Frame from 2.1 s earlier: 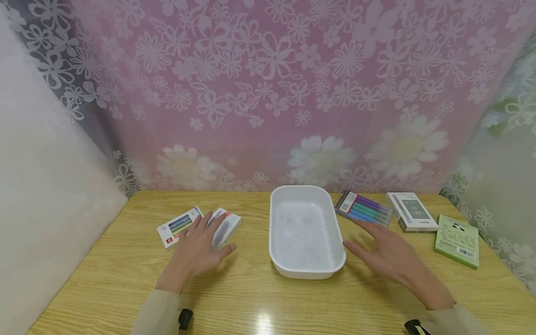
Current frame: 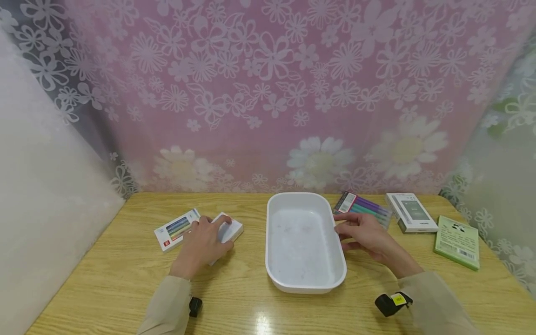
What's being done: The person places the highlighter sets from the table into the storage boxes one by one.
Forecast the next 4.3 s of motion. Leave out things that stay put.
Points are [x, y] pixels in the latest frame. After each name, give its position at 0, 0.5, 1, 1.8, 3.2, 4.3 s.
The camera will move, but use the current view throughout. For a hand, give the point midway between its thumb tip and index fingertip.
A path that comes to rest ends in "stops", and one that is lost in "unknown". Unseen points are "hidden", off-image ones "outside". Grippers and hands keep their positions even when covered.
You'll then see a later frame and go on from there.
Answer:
white highlighter box with red sticker: [223, 234] [227, 228] [229, 230] [237, 231] [265, 228] [295, 234]
left hand: [237, 231] [240, 227] [242, 230] [250, 233] [277, 233] [304, 241]

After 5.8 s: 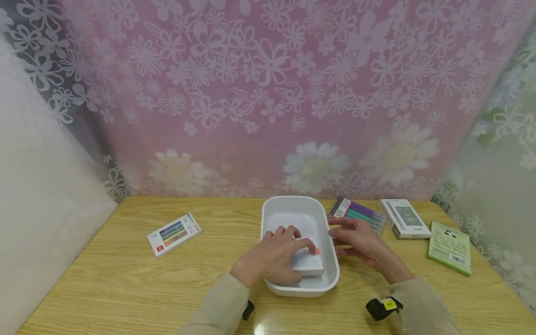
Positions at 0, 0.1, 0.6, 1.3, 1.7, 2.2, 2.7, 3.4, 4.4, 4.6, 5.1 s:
left hand: [312, 263] [312, 264] [312, 266] [320, 248] [316, 242] [306, 237] [294, 234] [275, 229] [247, 225] [241, 224] [228, 222]

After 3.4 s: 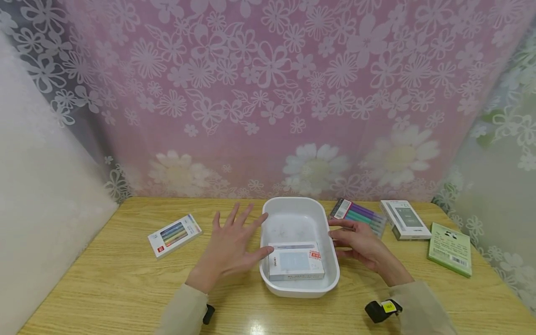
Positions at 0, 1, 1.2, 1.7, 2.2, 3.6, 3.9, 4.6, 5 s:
white box of multicolored highlighters: [174, 235] [174, 235] [174, 235] [174, 235] [174, 235] [181, 242] [187, 239] [201, 228] [212, 224]
left hand: [275, 230] [247, 226] [241, 224] [228, 222] [216, 224] [207, 236] [209, 236] [223, 226] [232, 225]

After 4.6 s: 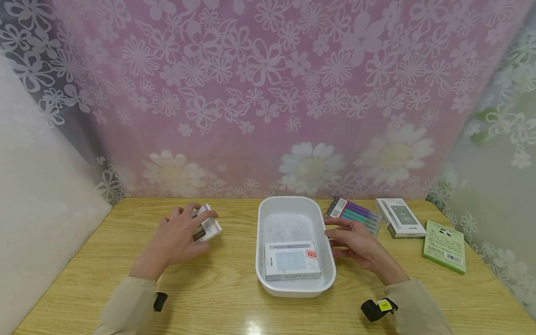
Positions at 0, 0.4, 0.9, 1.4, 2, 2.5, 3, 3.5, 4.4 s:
white box of multicolored highlighters: [196, 229] [206, 225] [220, 222] [233, 216] [249, 212] [261, 210] [271, 209] [281, 208] [288, 216]
left hand: [218, 227] [227, 225] [241, 223] [254, 219] [269, 216] [280, 215] [290, 215] [299, 214] [306, 221]

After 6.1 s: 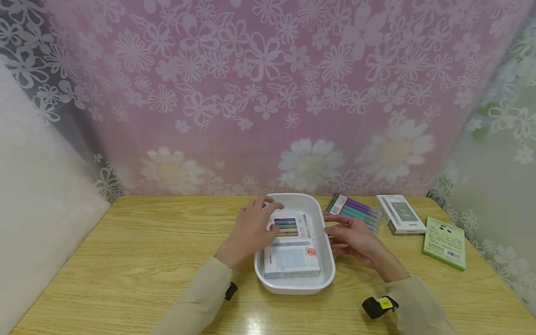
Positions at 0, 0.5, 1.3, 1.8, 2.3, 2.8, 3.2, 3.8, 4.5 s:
left hand: [286, 216] [263, 220] [266, 226] stops
right hand: [328, 222] [328, 222] [329, 222] [330, 224] [331, 223] [341, 216] [345, 214] stops

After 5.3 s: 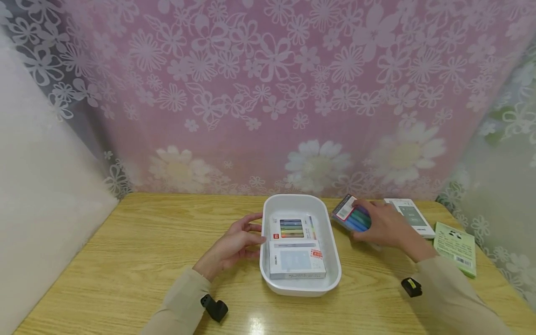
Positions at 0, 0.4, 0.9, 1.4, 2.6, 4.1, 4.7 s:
clear pack of purple, green and blue highlighters: [358, 219] [358, 217] [349, 213] [338, 214] [309, 231] [295, 256] [296, 255]
right hand: [356, 218] [358, 218] [349, 217] [338, 218] [310, 234] [295, 258] [299, 251]

